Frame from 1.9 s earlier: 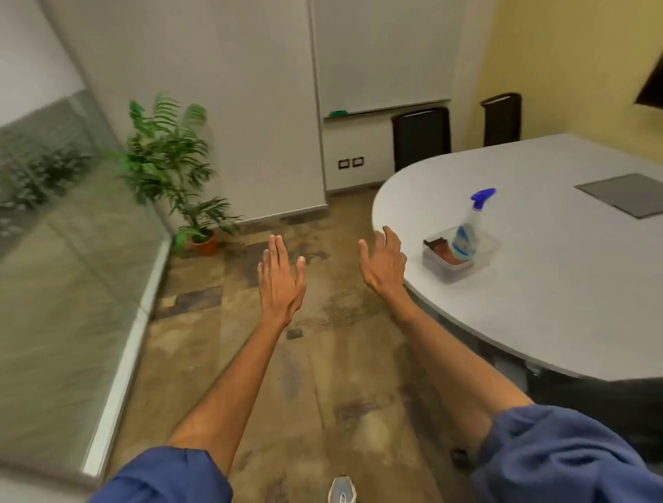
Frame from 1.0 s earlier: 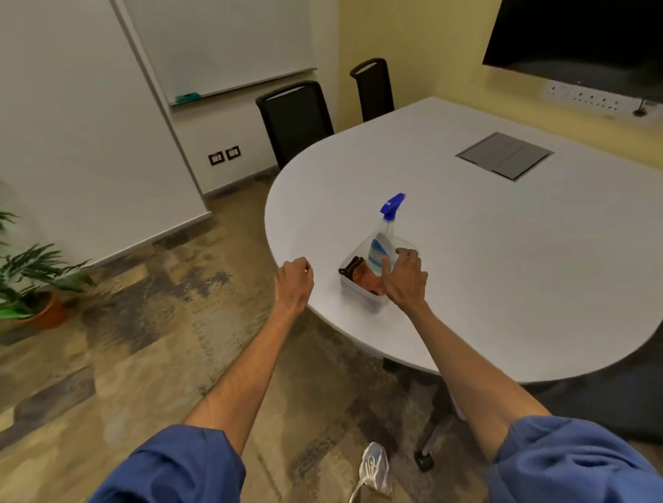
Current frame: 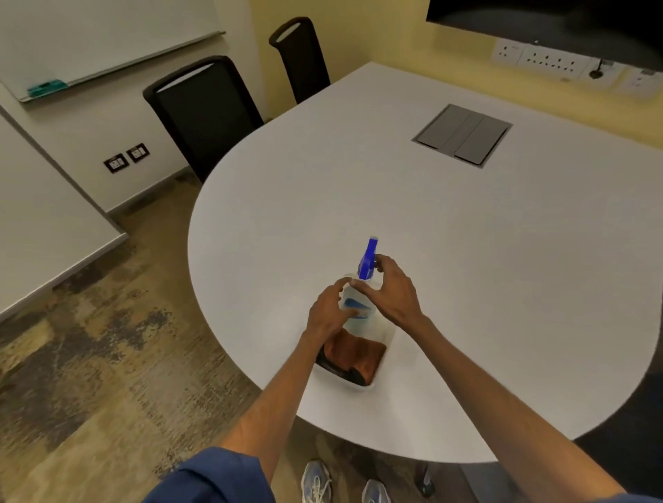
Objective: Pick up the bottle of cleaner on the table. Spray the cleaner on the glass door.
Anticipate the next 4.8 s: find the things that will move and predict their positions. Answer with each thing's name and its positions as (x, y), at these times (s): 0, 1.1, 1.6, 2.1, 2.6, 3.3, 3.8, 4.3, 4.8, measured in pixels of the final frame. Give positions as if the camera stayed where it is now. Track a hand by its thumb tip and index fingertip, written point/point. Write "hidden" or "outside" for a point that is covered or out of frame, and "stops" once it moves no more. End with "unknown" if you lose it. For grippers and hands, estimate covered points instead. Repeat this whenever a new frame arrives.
clear spray bottle with blue nozzle: (360, 290) (326, 245) (177, 327) outside hidden hidden hidden hidden hidden
left hand: (361, 301)/(348, 282) (330, 269)/(313, 250) (188, 368)/(171, 344) outside unknown
right hand: (352, 280)/(374, 257) (313, 205)/(321, 194) (101, 309)/(118, 294) unknown

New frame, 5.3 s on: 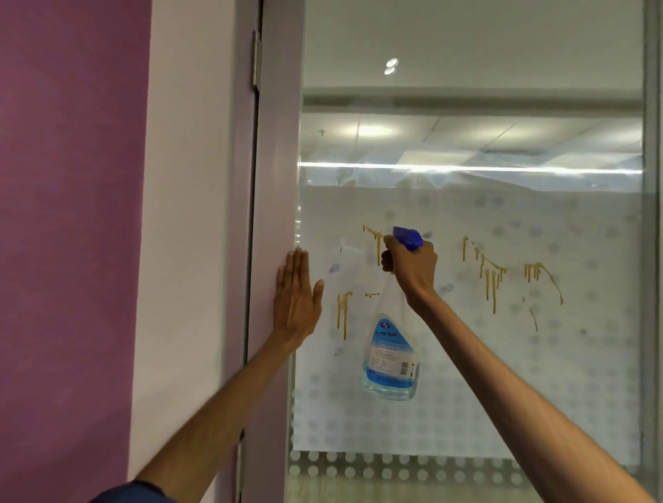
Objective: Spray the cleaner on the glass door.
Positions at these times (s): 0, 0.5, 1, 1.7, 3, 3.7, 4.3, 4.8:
clear spray bottle with blue nozzle: (395, 319) (401, 297) (415, 315) (462, 335) (518, 311) (550, 340) (620, 453) outside
left hand: (316, 280)/(299, 253) (311, 280)/(297, 253) (313, 281)/(296, 255) (384, 307)/(358, 275) (456, 301)/(427, 270) (459, 310)/(438, 277) (631, 483)/(592, 458) outside
right hand: (391, 240)/(385, 252) (403, 224)/(398, 237) (415, 240)/(411, 247) (455, 258)/(453, 265) (512, 231)/(521, 247) (539, 258)/(541, 269) (592, 357)/(589, 369) outside

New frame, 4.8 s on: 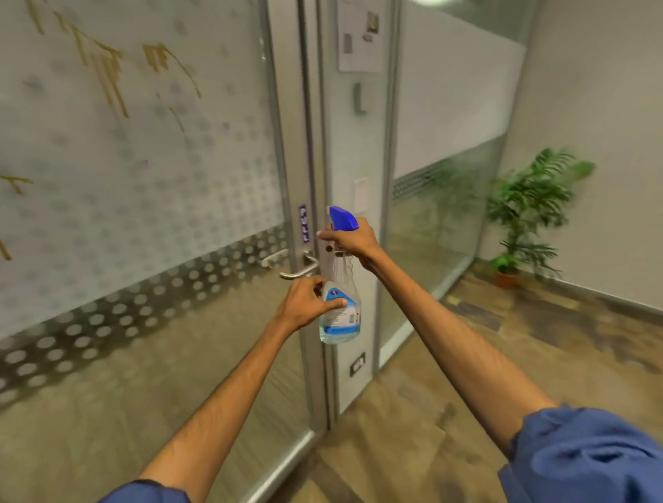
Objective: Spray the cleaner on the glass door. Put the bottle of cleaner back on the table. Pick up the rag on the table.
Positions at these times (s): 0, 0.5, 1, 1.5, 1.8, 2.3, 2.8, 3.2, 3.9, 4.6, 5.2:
clear spray bottle with blue nozzle: (341, 282) (478, 321) outside outside outside outside outside outside outside stops
left hand: (345, 302)/(335, 295) (493, 348)/(475, 337) outside outside outside outside outside outside outside outside outside
right hand: (320, 235)/(331, 234) (485, 299)/(493, 282) outside outside outside outside outside outside outside outside outside

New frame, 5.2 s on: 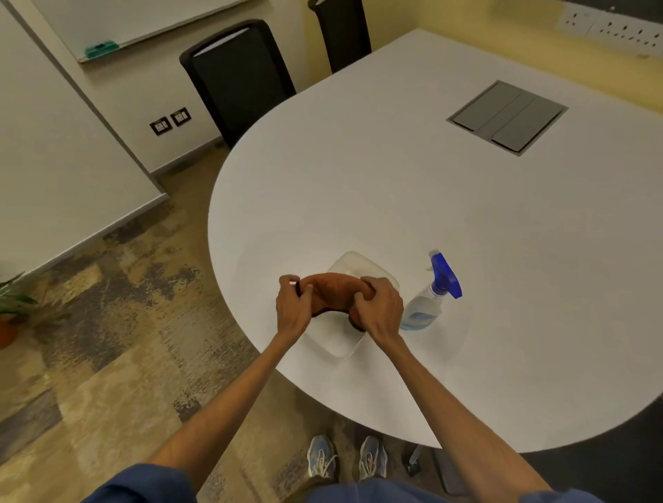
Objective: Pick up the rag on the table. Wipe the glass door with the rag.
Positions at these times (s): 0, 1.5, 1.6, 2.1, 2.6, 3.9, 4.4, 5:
orange rag with black trim: (335, 292) outside outside hidden hidden hidden hidden hidden
left hand: (309, 286)/(297, 282) outside outside unknown
right hand: (360, 293)/(363, 279) outside outside unknown

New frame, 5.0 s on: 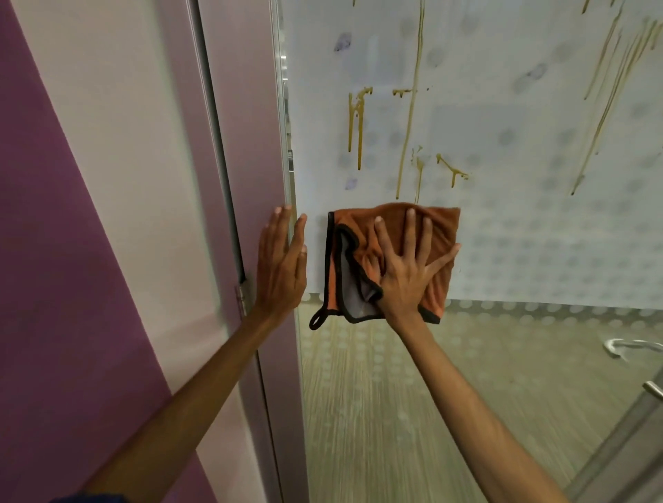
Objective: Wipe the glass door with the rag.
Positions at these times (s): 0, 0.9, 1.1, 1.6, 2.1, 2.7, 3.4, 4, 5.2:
orange rag with black trim: (392, 263) (439, 300) (482, 244) (510, 263) (553, 293) (611, 239) (549, 196) (435, 230) (411, 171)
left hand: (298, 245)/(298, 213) (314, 239)/(304, 207) (316, 239)/(303, 207) (339, 252)/(329, 220) (387, 267)/(385, 234) (442, 256)/(432, 223) (405, 246)/(385, 212) (317, 203)/(292, 168) (268, 124)/(254, 80)
right hand: (369, 243)/(384, 212) (418, 295)/(414, 268) (461, 227)/(481, 197) (493, 248)/(511, 222) (539, 271)/(555, 253) (591, 219)/(618, 186) (520, 192)/(531, 150) (407, 222)/(417, 184) (381, 162)/(376, 123)

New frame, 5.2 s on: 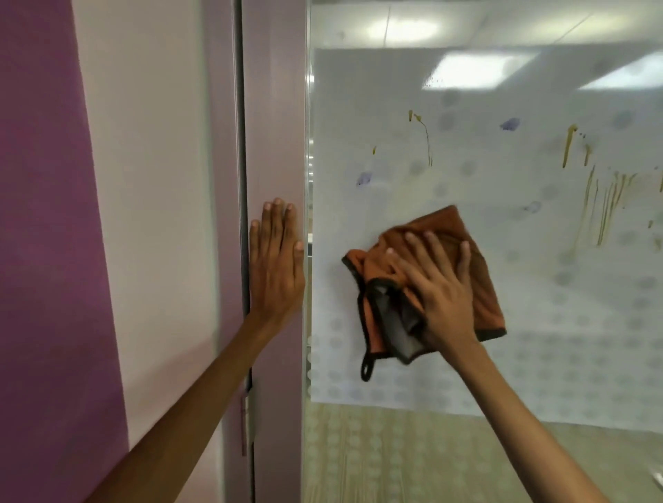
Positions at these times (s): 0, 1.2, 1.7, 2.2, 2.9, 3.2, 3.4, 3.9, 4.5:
orange rag with black trim: (427, 286) (395, 198) (410, 224) (491, 94) (583, 230) (574, 85) (555, 179) (609, 83) (618, 163)
left hand: (294, 239)/(284, 204) (294, 241)/(287, 208) (297, 242)/(286, 208) (318, 212)/(311, 173) (416, 203)/(406, 164) (420, 198)/(405, 158) (415, 200)/(408, 158) (426, 200)/(419, 158) (443, 201)/(427, 159)
right hand: (398, 276)/(392, 242) (365, 204)/(352, 185) (382, 225)/(360, 210) (471, 74)/(472, 33) (556, 213)/(538, 191) (544, 67)/(555, 22) (515, 182)/(503, 144) (573, 72)/(572, 33) (590, 152)/(596, 114)

